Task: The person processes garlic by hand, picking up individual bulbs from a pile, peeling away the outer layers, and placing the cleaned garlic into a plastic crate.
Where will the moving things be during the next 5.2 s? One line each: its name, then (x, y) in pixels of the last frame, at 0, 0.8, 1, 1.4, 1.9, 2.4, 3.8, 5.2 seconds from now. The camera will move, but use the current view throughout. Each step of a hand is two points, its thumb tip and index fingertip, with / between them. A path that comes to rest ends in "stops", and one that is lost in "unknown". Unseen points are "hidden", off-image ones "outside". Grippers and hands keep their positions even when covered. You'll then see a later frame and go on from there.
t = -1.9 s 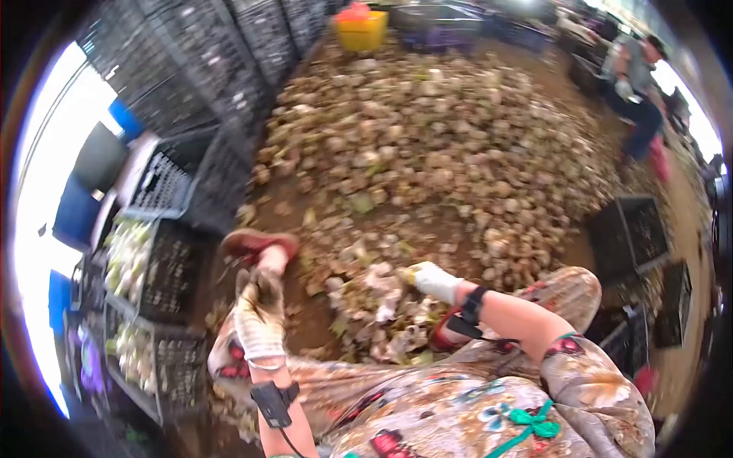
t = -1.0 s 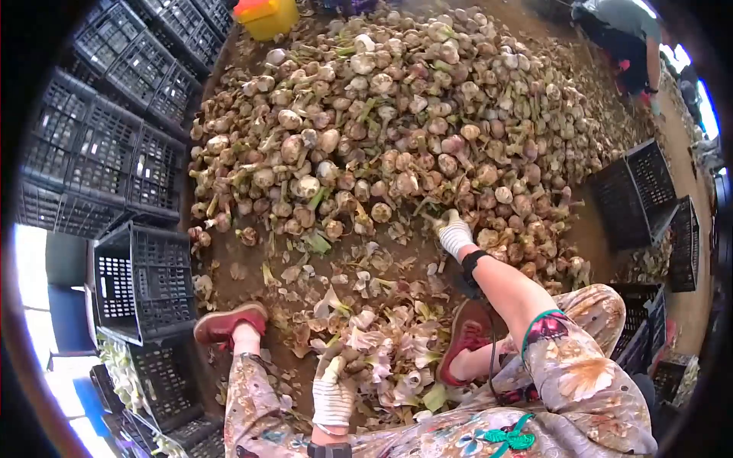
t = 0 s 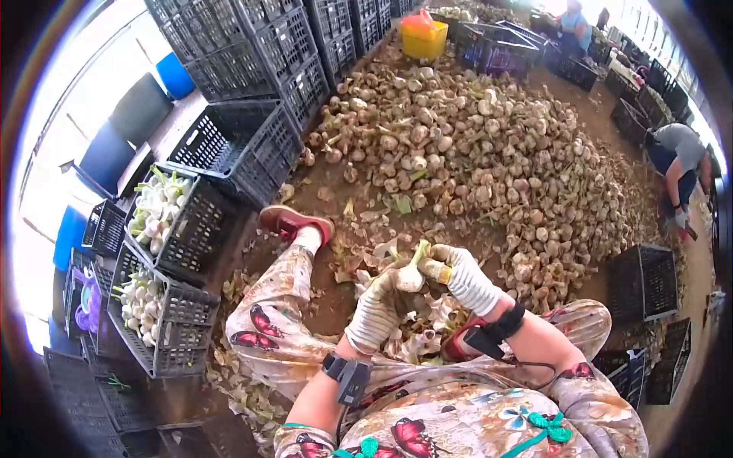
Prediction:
garlic bulb with green stem: (409, 277) (411, 273) (407, 275) (403, 273) (411, 273) (425, 289) (399, 268) hidden
left hand: (396, 274)/(413, 264) (416, 272)/(409, 255) (390, 263)/(407, 264) (415, 281)/(400, 262) (414, 279)/(412, 256) (435, 303)/(427, 270) (373, 260)/(381, 255) (305, 249)/(310, 242)
right hand: (423, 261)/(416, 262) (427, 267)/(422, 266) (424, 266)/(416, 265) (421, 273)/(414, 266) (433, 267)/(423, 260) (450, 244)/(449, 241) (426, 288)/(430, 285) (467, 288)/(466, 290)

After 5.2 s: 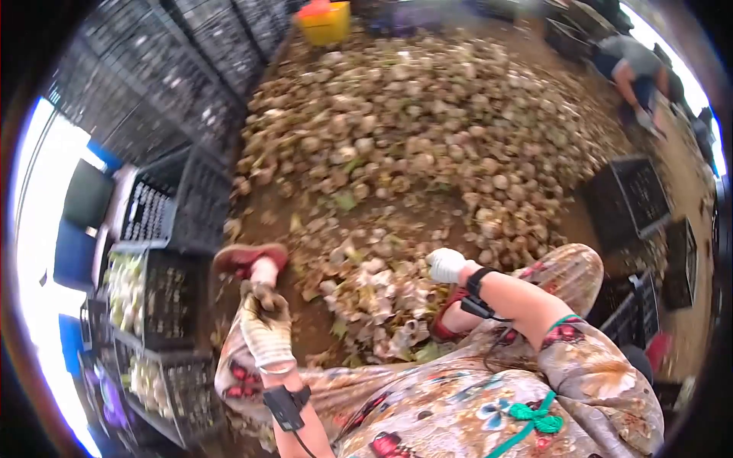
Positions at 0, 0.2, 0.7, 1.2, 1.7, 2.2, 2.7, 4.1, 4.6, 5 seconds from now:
garlic bulb with thick green stem: hidden hidden (460, 210) (347, 288) (342, 292) (349, 286) (345, 301) (299, 278) (334, 293) (344, 295)
left hand: (249, 293)/(251, 285) (305, 273)/(306, 262) (347, 258)/(362, 252) (329, 288)/(341, 272) (355, 301)/(330, 273) (305, 279)/(351, 264) (331, 305)/(333, 275) (273, 289)/(289, 280) (322, 291)/(321, 295) (334, 289)/(330, 297)
right hand: (432, 269)/(433, 271) (467, 236)/(469, 222) (455, 207)/(457, 199) (353, 267)/(349, 257) (366, 276)/(360, 275) (370, 274)/(361, 253) (374, 276)/(370, 280) (377, 308)/(371, 301) (345, 309)/(349, 284) (358, 309)/(367, 294)

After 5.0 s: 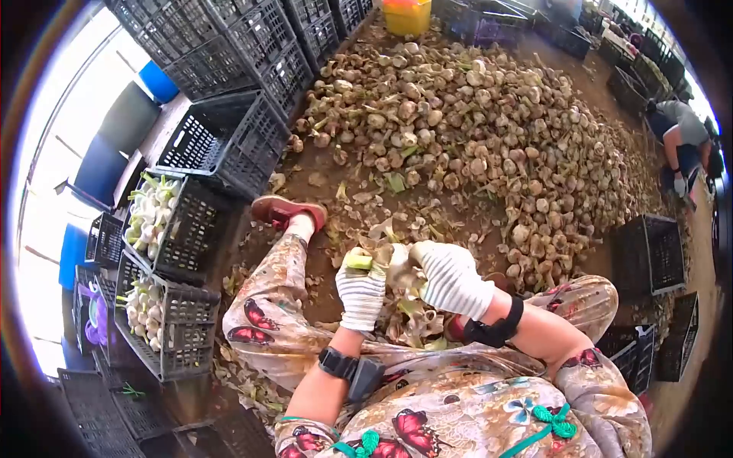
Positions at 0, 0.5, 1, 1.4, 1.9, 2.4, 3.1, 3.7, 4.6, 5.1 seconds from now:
garlic bulb with thick green stem: (394, 259) (365, 267) (267, 250) hidden hidden hidden hidden hidden hidden hidden
garlic bulb with slim green stem: hidden hidden hidden hidden hidden (506, 165) (411, 214) (395, 253) (392, 254) (375, 252)
left hand: (385, 251)/(378, 259) (341, 249)/(356, 247) (241, 248)/(262, 240) (285, 228)/(283, 224) (367, 225)/(378, 235) (379, 238)/(378, 233) (417, 217)/(405, 204) (401, 258)/(393, 236) (373, 241)/(392, 237) (369, 257)/(373, 226)
right hand: (406, 275)/(417, 263) (422, 270)/(423, 250) (421, 295)/(424, 287) (450, 262)/(447, 260) (520, 219)/(523, 216) (493, 175)/(500, 162) (427, 199)/(418, 204) (414, 238)/(407, 241) (410, 244)/(402, 236) (412, 243)/(402, 235)

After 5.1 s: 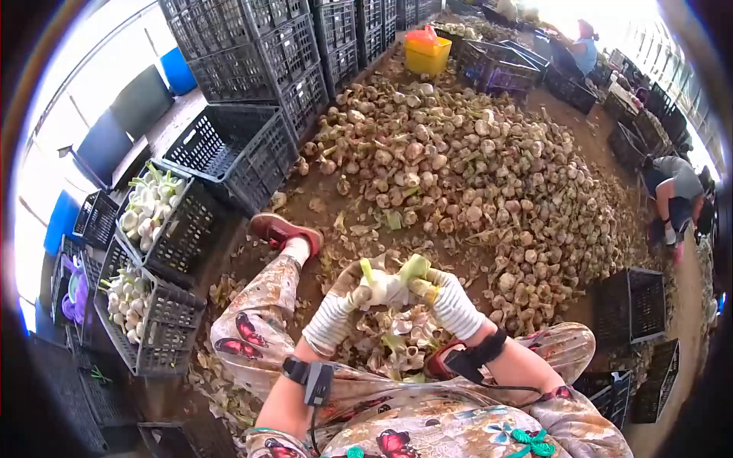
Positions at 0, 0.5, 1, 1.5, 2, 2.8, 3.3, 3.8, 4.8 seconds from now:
garlic bulb with slim green stem: (376, 287) (381, 292) (395, 303) (370, 290) (380, 296) (374, 291) (370, 297) (360, 303) hidden
left hand: (372, 291)/(376, 263) (387, 301)/(377, 277) (394, 304)/(389, 286) (359, 286)/(366, 274) (372, 288)/(380, 279) (368, 283)/(370, 275) (346, 280)/(361, 280) (344, 277)/(362, 278) (189, 278)/(191, 268)
right hand: (411, 283)/(402, 274) (400, 287)/(397, 274) (406, 288)/(403, 284) (402, 305)/(401, 291) (399, 288)/(393, 295) (401, 296)/(406, 294) (409, 305)/(412, 300) (384, 320)/(382, 312) (400, 325)/(397, 314)

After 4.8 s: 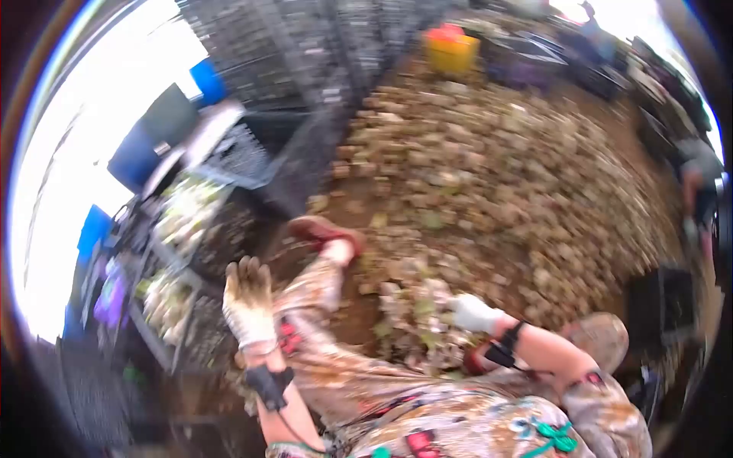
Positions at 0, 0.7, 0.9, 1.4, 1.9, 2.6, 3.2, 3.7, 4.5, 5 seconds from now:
large round garlic bulb: hidden hidden hidden (517, 252) (432, 284) (425, 295) (426, 292) (427, 285) (443, 305) (440, 300)
left hand: (233, 276)/(236, 267) (418, 282)/(417, 263) (424, 280)/(423, 265) (442, 274)/(447, 271) (430, 296)/(420, 254) (403, 284)/(420, 270) (401, 272)/(431, 268) (428, 291)/(431, 273) (443, 325)/(446, 281) (450, 315)/(442, 280)
right hand: (439, 320)/(436, 310) (541, 279)/(543, 270) (543, 278)/(545, 271) (515, 250)/(522, 245) (464, 272)/(452, 260) (451, 294)/(443, 281) (460, 293)/(460, 291) (466, 263)/(465, 252) (466, 282)/(463, 266) (461, 295)/(461, 290)

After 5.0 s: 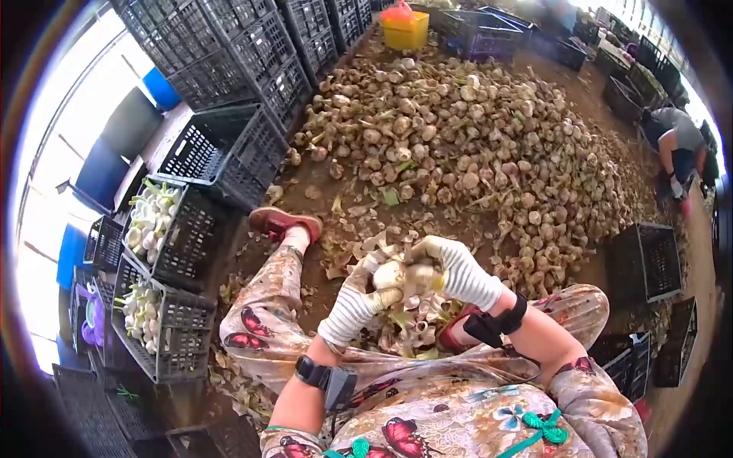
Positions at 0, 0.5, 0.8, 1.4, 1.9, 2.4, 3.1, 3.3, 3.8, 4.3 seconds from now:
large round garlic bulb: (391, 278) (393, 282) (426, 303) (420, 334) (417, 330) (373, 267) (385, 287) (379, 277) (386, 295) (372, 291)
left hand: (403, 293)/(393, 257) (408, 303)/(399, 258) (393, 303)/(399, 277) (364, 282)/(368, 268) (373, 273)/(372, 260) (377, 273)/(363, 253) (390, 301)/(362, 253) (386, 292)/(356, 249) (392, 313)/(365, 253) (349, 273)/(376, 264)
right hand: (413, 271)/(412, 265) (417, 287)/(418, 277) (421, 275)/(422, 270) (438, 290)/(435, 286) (419, 334)/(413, 325) (382, 283)/(383, 253) (432, 242)/(432, 235) (408, 275)/(401, 256) (418, 264)/(418, 255) (395, 288)/(384, 256)

